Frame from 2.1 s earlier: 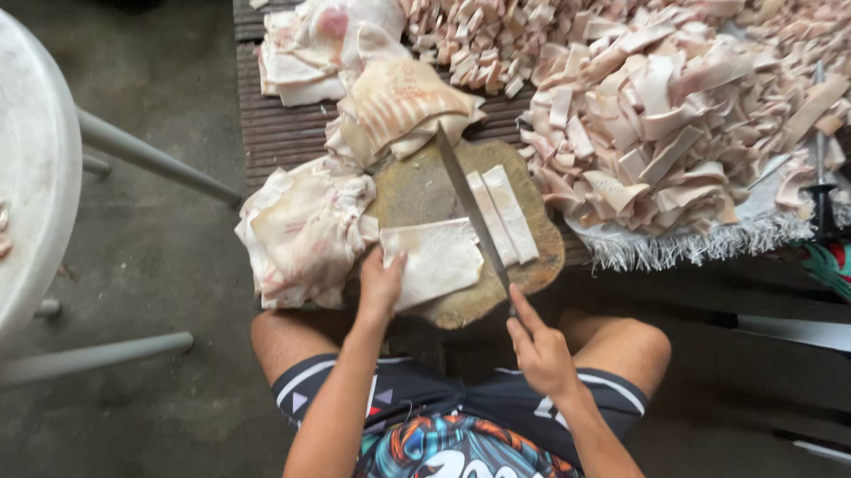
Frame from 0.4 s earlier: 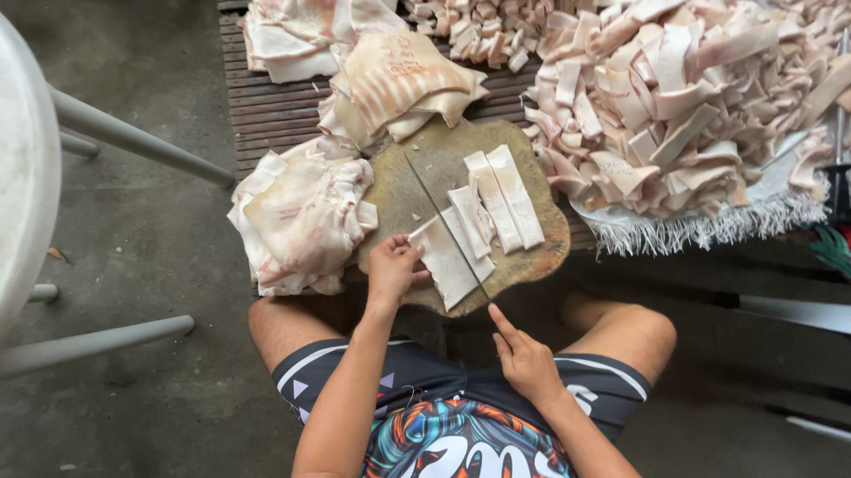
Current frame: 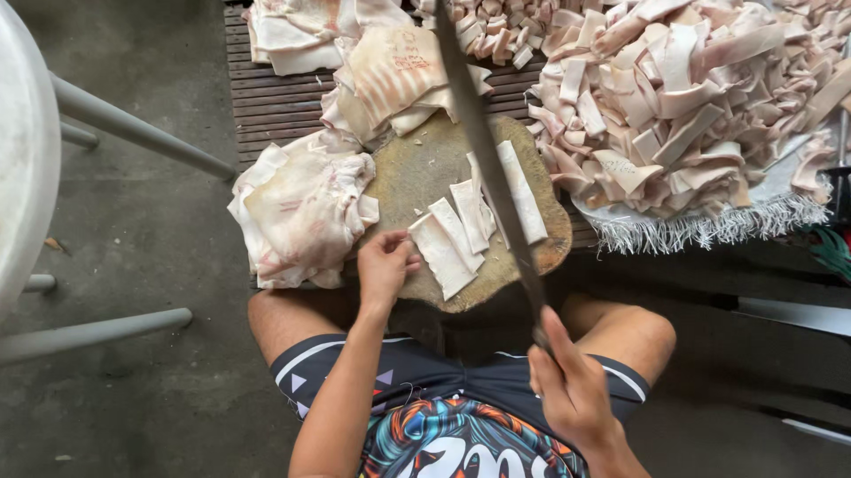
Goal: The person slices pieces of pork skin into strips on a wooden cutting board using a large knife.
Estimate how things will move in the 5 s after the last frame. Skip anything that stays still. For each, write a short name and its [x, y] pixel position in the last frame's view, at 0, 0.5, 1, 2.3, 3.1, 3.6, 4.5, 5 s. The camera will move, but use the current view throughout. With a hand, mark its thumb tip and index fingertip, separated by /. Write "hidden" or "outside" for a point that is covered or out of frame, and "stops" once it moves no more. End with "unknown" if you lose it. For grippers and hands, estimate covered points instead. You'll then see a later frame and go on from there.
large knife: [495, 179] [445, 230] [587, 191] [536, 214] [537, 205] [532, 220] [477, 214] [511, 199]
white pork skin piece: [445, 252] [445, 252] [468, 223] hidden hidden hidden hidden hidden
stamped square pork skin piece: [402, 72] [402, 72] [402, 72] [445, 53] [462, 210] [460, 218] [448, 229] [454, 236]
left hand: [407, 244]/[407, 237] [411, 243]/[405, 240] [521, 224]/[478, 178] [479, 116]/[463, 90] [416, 289]/[442, 279] [482, 274]/[493, 240] [403, 225]/[402, 208] [404, 225]/[402, 209]
right hand: [535, 356]/[547, 310] [493, 341]/[493, 305] [575, 337]/[596, 300] [543, 313]/[557, 282] [539, 299]/[554, 268] [532, 307]/[548, 278] [501, 311]/[505, 276] [527, 330]/[541, 302]

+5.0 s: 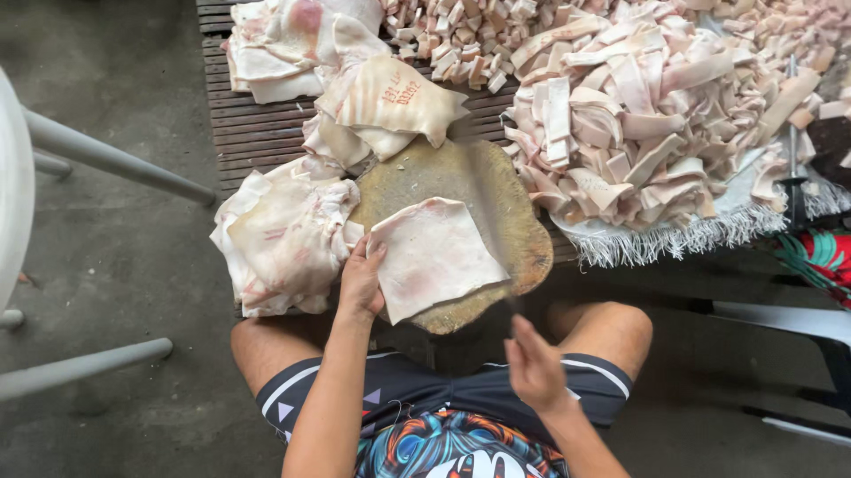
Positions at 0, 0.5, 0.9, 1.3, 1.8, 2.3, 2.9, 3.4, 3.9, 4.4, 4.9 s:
large knife: [487, 219] [552, 174] [452, 236] [488, 218] [474, 228] [548, 183] [517, 180] [458, 200] [433, 237] [428, 266] [567, 173]
stamped square pork skin piece: [433, 258] [426, 264] [419, 262] [403, 266] [419, 257] [434, 258] [427, 266] [420, 266] [411, 260] [448, 257] [456, 232]
left hand: [384, 247]/[382, 231] [389, 251]/[384, 234] [387, 252]/[382, 238] [386, 275]/[360, 262] [376, 258]/[381, 260] [404, 277]/[392, 276] [405, 284]/[393, 275] [407, 285]/[396, 276] [403, 285]/[398, 278] [378, 283]/[378, 273] [508, 234]/[454, 191]
right hand: [510, 346]/[522, 318] [542, 381]/[538, 372] [495, 338]/[497, 303] [514, 331]/[521, 294] [506, 336]/[508, 301] [533, 371]/[548, 352] [528, 370]/[550, 342] [505, 349]/[511, 308] [482, 349]/[483, 310] [474, 359]/[474, 321] [556, 339]/[581, 301]

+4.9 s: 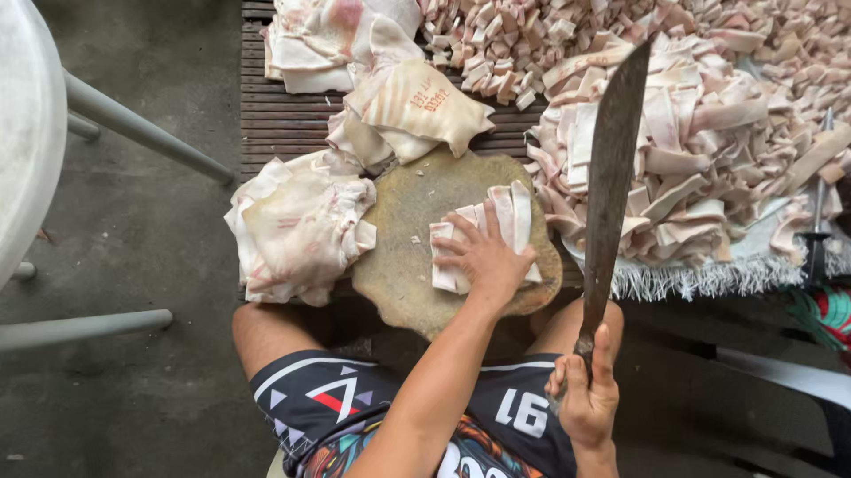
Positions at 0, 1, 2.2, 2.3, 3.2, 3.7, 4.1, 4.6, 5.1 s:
large knife: [608, 199] [607, 209] [540, 257] [543, 261] [544, 252] [530, 286] [533, 272] stops
stamped notched pork skin piece: [419, 102] [455, 75] [410, 96] [389, 57] [465, 166] [448, 299] [466, 274] [466, 274] [486, 288]
pink-stained pork skin piece: hidden hidden [436, 163] [436, 163] [436, 163] [436, 163] [432, 159] [459, 149] [459, 149]
left hand: [535, 253]/[486, 201] [498, 157]/[475, 121] [370, 98]/[387, 101] [366, 77]/[380, 80] [414, 183]/[428, 182] [422, 270]/[422, 254] [449, 197]/[447, 201] [430, 230]/[413, 236] [464, 291]/[451, 255]
right hand: [572, 369]/[603, 333] [578, 343]/[606, 313] [536, 344]/[553, 313] [535, 352]/[553, 319] [550, 357]/[567, 314] [530, 387]/[548, 347] [533, 369]/[550, 332] [540, 357]/[554, 321] [534, 352]/[549, 317]

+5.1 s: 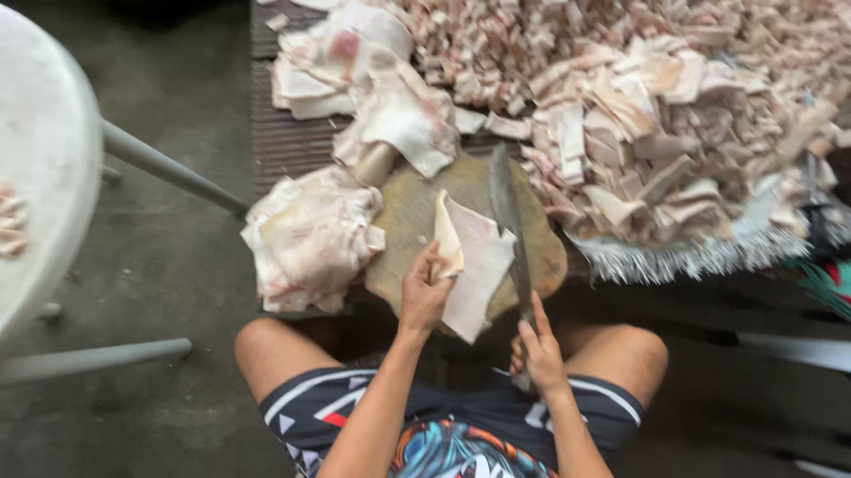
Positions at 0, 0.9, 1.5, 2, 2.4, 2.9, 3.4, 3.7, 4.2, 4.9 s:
large knife: [513, 246] [460, 244] [463, 239] [574, 179] [472, 238] [521, 229] [465, 255] [512, 236] [471, 237] [479, 250]
stamped notched pork skin piece: [471, 266] [431, 266] [429, 261] [444, 263] [436, 260] [411, 262] [399, 257] [450, 264] [453, 277] [449, 275]
left hand: [448, 267]/[435, 237] [396, 256]/[394, 238] [396, 252]/[392, 235] [414, 246]/[406, 230] [409, 246]/[405, 230] [397, 250]/[386, 223] [380, 255]/[359, 227] [431, 249]/[434, 224] [410, 270]/[394, 263] [392, 267]/[395, 257]
right hand: [521, 325]/[534, 292] [493, 336]/[494, 300] [502, 334]/[504, 299] [565, 369]/[573, 343] [512, 350]/[513, 315] [539, 330]/[548, 293] [494, 356]/[498, 321] [534, 338]/[541, 304] [511, 333]/[513, 299] [511, 330]/[514, 300]

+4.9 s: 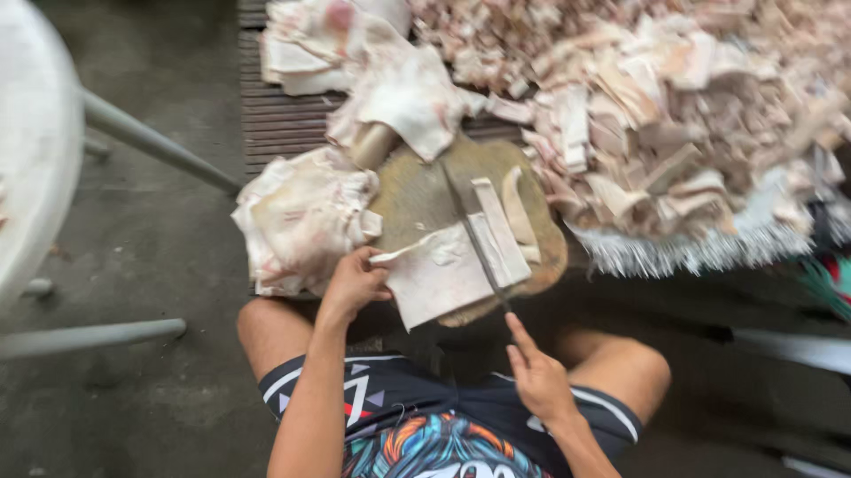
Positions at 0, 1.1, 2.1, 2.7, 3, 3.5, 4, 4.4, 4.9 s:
large knife: [476, 246] [502, 224] [467, 235] [439, 241] [474, 177] [450, 228] [580, 198] [544, 216] [519, 218]
stamped notched pork skin piece: [445, 270] [434, 259] [447, 250] [435, 255] [437, 245] [446, 247] [480, 212] [460, 215] [470, 259]
left hand: [387, 262]/[389, 251] [410, 251]/[407, 247] [413, 249]/[411, 244] [404, 245]/[401, 243] [395, 252]/[395, 243] [414, 257]/[400, 249] [537, 216]/[481, 176] [458, 229]/[441, 186] [470, 269]/[464, 237]
right hand: [508, 328]/[511, 298] [519, 311]/[529, 274] [500, 335]/[503, 298] [472, 334]/[473, 298] [513, 350]/[527, 306] [491, 349]/[495, 311] [562, 329]/[585, 294] [545, 330]/[561, 296] [531, 332]/[543, 296]

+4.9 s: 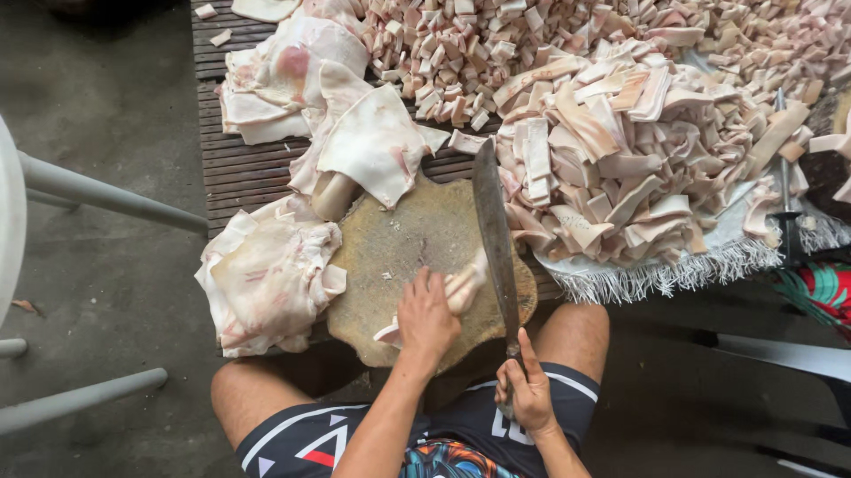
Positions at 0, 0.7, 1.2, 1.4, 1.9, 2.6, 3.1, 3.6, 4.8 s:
large knife: [497, 252] [642, 233] [503, 263] [513, 262] [522, 256] [511, 259] [514, 260] [511, 253] [510, 252]
stamped notched pork skin piece: [445, 299] [619, 121] hidden hidden hidden hidden hidden hidden hidden
pink-stained pork skin piece: [374, 142] [374, 142] [379, 138] [379, 138] [438, 277] [426, 277] stops
left hand: [445, 310]/[438, 278] [554, 163]/[531, 134] [423, 154]/[413, 150] [403, 153]/[400, 148] [353, 250]/[365, 237] [364, 277]/[334, 255] [400, 287]/[387, 260] [406, 283]/[380, 253] [476, 321]/[443, 274]
right hand: [510, 371]/[522, 334] [588, 374]/[621, 348] [508, 374]/[523, 342] [515, 368]/[531, 335] [522, 364]/[537, 330] [509, 353]/[524, 323] [511, 352]/[525, 321] [510, 348]/[525, 317] [510, 340]/[525, 310]

